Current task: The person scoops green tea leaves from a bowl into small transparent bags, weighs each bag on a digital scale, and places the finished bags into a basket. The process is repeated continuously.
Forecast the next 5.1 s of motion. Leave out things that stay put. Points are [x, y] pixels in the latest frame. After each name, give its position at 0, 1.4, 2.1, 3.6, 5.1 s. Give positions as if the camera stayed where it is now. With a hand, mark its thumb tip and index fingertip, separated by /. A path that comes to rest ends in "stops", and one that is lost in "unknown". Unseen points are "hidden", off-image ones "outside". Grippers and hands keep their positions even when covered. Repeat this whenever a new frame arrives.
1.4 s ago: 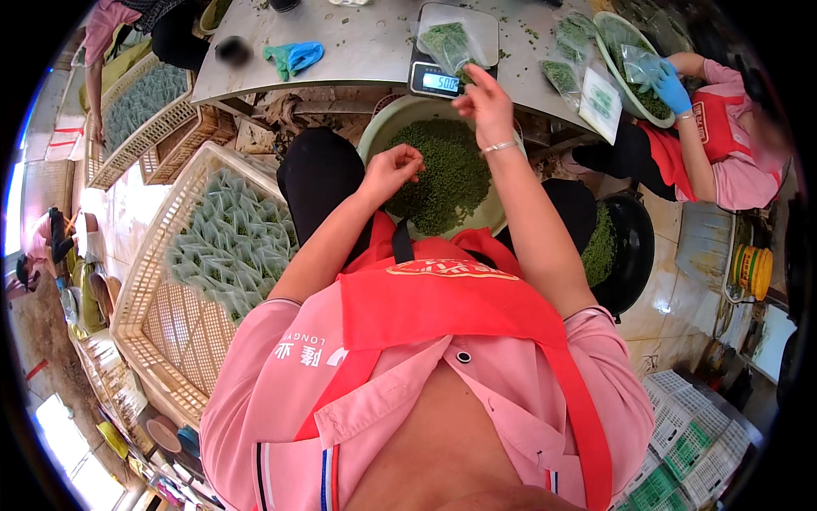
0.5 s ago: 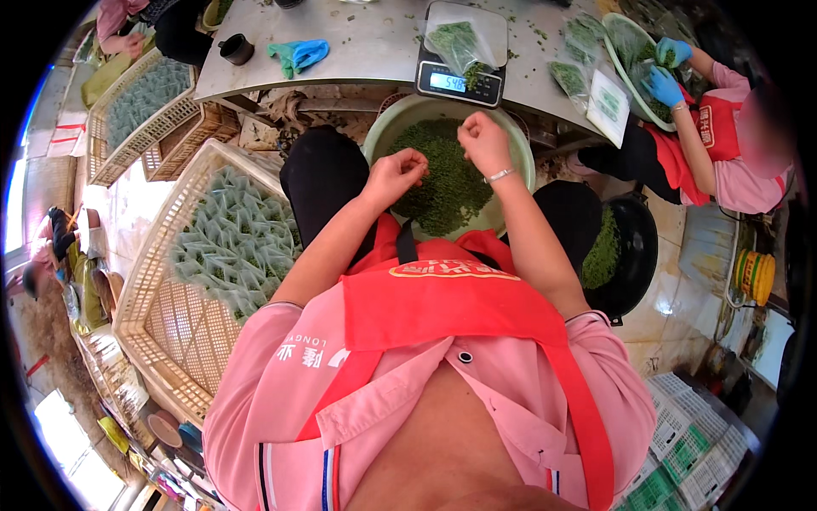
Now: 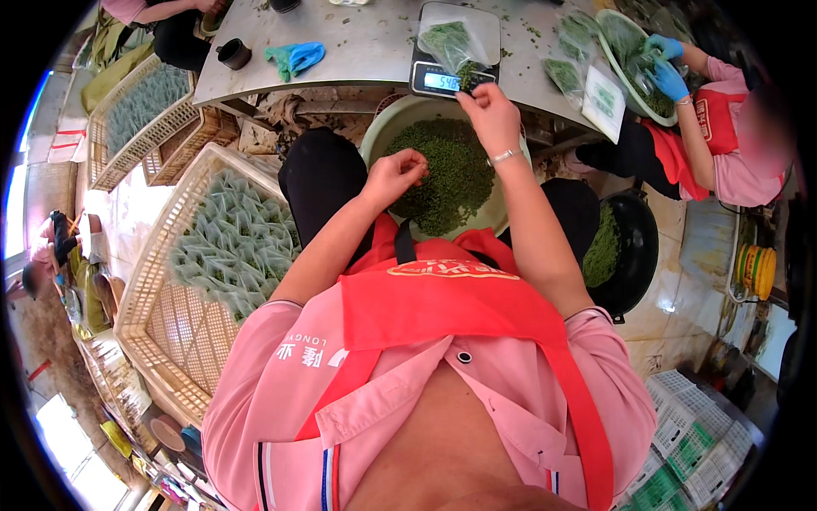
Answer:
small clear bag of greens: [449, 45] [449, 45] [449, 45] [449, 45] [385, 80]
green sprig: [467, 74] [446, 123] [466, 113] hidden hidden
left hand: [422, 167]/[422, 165] [426, 158]/[428, 157] [430, 153]/[431, 161] [430, 148]/[424, 167] [386, 97]/[377, 70]
right hand: [460, 100]/[471, 101] [459, 132]/[458, 135] [473, 121]/[474, 125] [455, 140]/[456, 142] [395, 104]/[386, 96]

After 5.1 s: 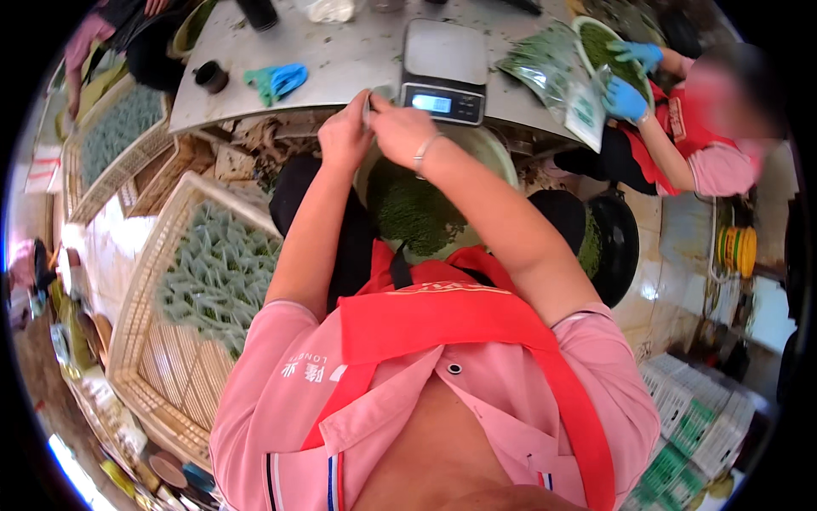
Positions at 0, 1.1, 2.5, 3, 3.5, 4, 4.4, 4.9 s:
small clear bag of greens: [375, 105] [327, 115] hidden hidden hidden hidden hidden hidden
small clear bag of greens: [527, 68] [441, 49] [435, 60] [435, 60] [435, 60] [422, 54] [382, 101] [372, 104]
left hand: [373, 121]/[364, 93] [298, 125]/[294, 116] [326, 186]/[324, 171] [427, 183]/[427, 185] [408, 183]/[407, 170] [376, 106]/[363, 91] [378, 121]/[364, 95] [374, 119]/[360, 97]
right hand: [385, 129]/[375, 121] [450, 80]/[447, 65] [458, 152]/[455, 146] [460, 151]/[460, 145] [466, 130]/[461, 120] [433, 83]/[424, 73] [391, 125]/[388, 124] [425, 104]/[415, 96]

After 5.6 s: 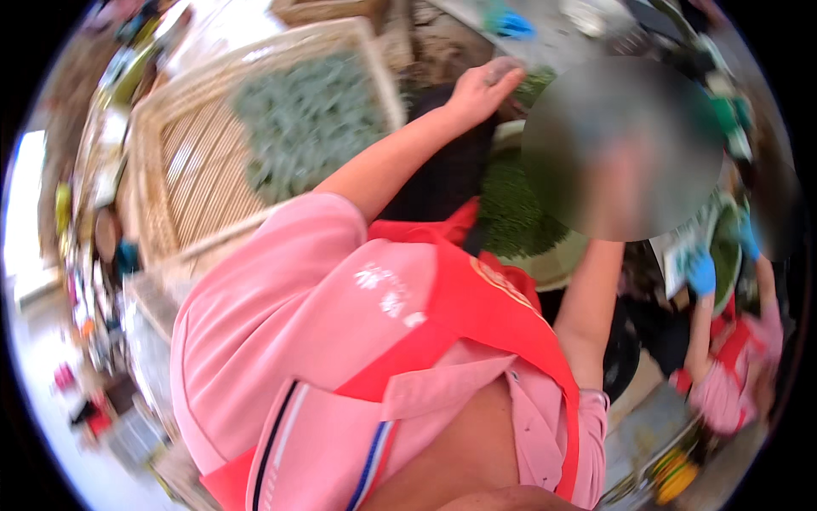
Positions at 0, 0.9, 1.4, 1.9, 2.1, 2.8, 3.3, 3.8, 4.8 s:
small clear bag of greens: [526, 84] [248, 145] hidden hidden hidden hidden hidden hidden hidden
left hand: [513, 74]/[514, 69] [259, 141]/[239, 139] [492, 107]/[500, 93] [537, 147]/[542, 140] [541, 157]/[547, 148] [549, 179]/[548, 180] [547, 181]/[545, 180] [548, 181]/[545, 179] [547, 175]/[546, 174]
right hand: [620, 145]/[626, 131] [486, 241]/[499, 240] [539, 220]/[542, 219] [613, 153]/[622, 132] [604, 165]/[611, 158] [565, 195]/[564, 191] [585, 191]/[590, 181] [614, 175]/[616, 173] [614, 152]/[621, 145]

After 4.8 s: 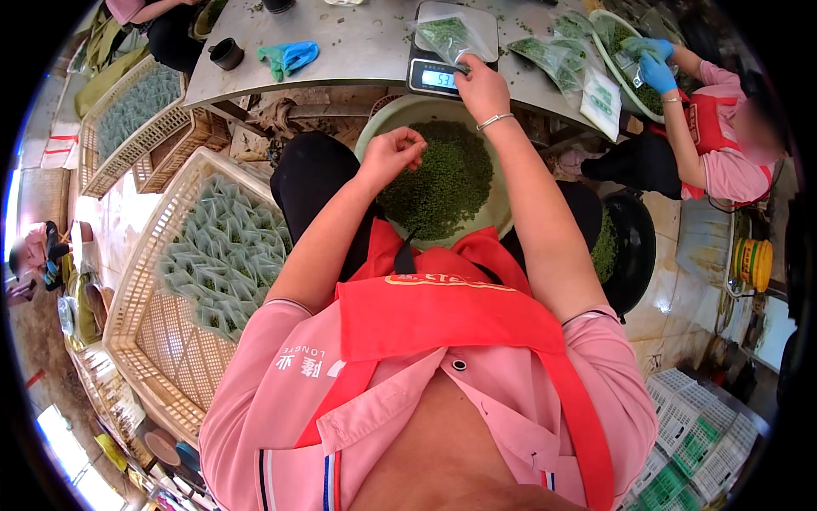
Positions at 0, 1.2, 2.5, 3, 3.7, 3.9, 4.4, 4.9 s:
small clear bag of greens: [448, 37] [450, 37] [392, 76] [382, 72] [155, 307] [164, 332] [170, 291] hidden
small clear bag of greens: [539, 55] [539, 55] [539, 55] [527, 51] [443, 31] stops
left hand: [422, 145]/[422, 144] [299, 67]/[305, 61] [391, 94]/[382, 67] [395, 81]/[369, 71] [154, 302]/[153, 300] [162, 322]/[167, 323] [180, 276]/[165, 283] [376, 131]/[375, 113]
right hand: [459, 74]/[461, 61] [418, 105]/[415, 82] [406, 97]/[397, 89] [535, 56]/[533, 51] [468, 117]/[462, 112] [441, 184]/[447, 178] [426, 231]/[431, 218] [451, 180]/[447, 170]

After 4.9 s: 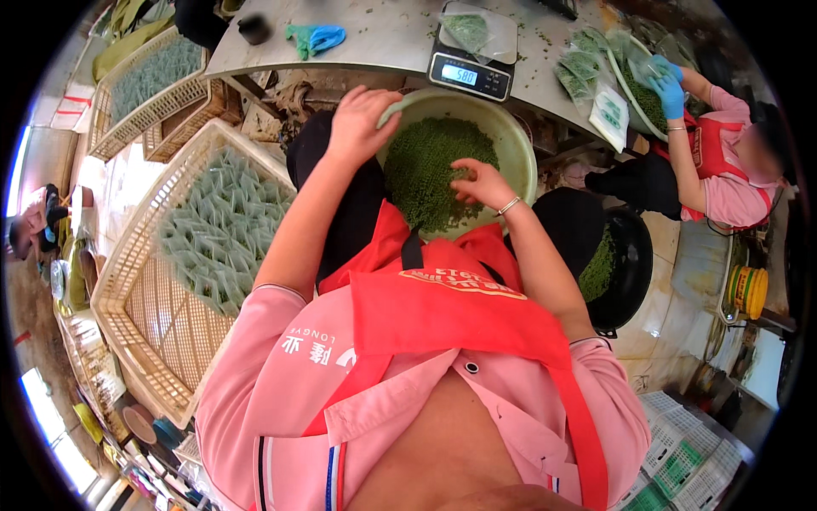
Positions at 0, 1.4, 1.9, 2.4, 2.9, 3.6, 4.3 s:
small clear bag of greens: [468, 32] [468, 32] [469, 30] [470, 33] [471, 31] [469, 31] [402, 60]
left hand: [395, 114]/[396, 98] [431, 133]/[432, 129] [429, 130]/[430, 126] [430, 130]/[431, 126] [429, 128]/[430, 125] [384, 59]/[386, 55] [403, 79]/[391, 59]
right hand: [460, 173]/[457, 163] [455, 129]/[451, 129] [478, 75]/[481, 47] [475, 98]/[476, 105] [476, 68]/[485, 56] [478, 111]/[481, 111] [412, 74]/[409, 71]

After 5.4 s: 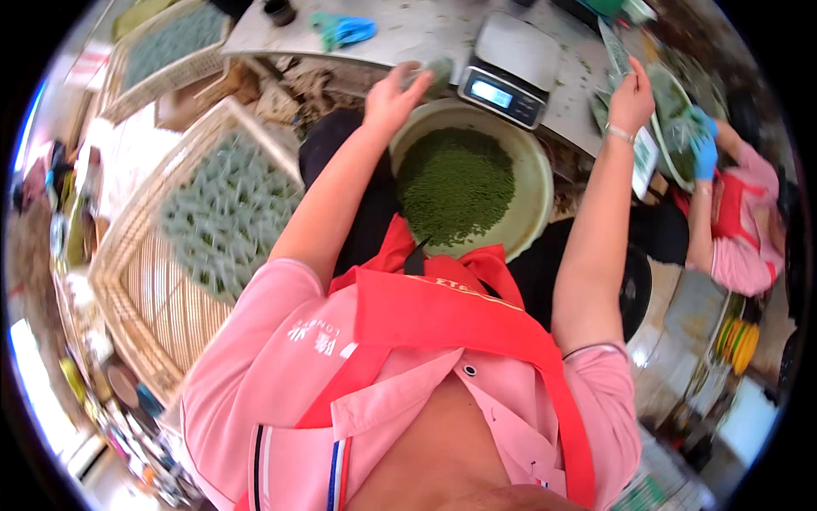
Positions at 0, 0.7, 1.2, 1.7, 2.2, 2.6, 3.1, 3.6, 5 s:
small clear bag of greens: [431, 77] [147, 262] [162, 236] hidden hidden hidden hidden hidden hidden
small clear bag of greens: [615, 54] [517, 56] stops
left hand: [426, 76]/[413, 70] [150, 252]/[153, 259] [167, 230]/[154, 234] [397, 118]/[399, 104] [423, 134]/[425, 127] [428, 137]/[428, 130] [433, 138]/[432, 133] [443, 142]/[444, 135] [470, 133]/[490, 110]
right hand: [626, 72]/[623, 60] [459, 195]/[463, 191] [427, 232]/[444, 227] [471, 195]/[473, 188] [537, 89]/[537, 78] [531, 101]/[524, 76] [422, 234]/[413, 226] [485, 185]/[486, 182] [500, 131]/[491, 128]

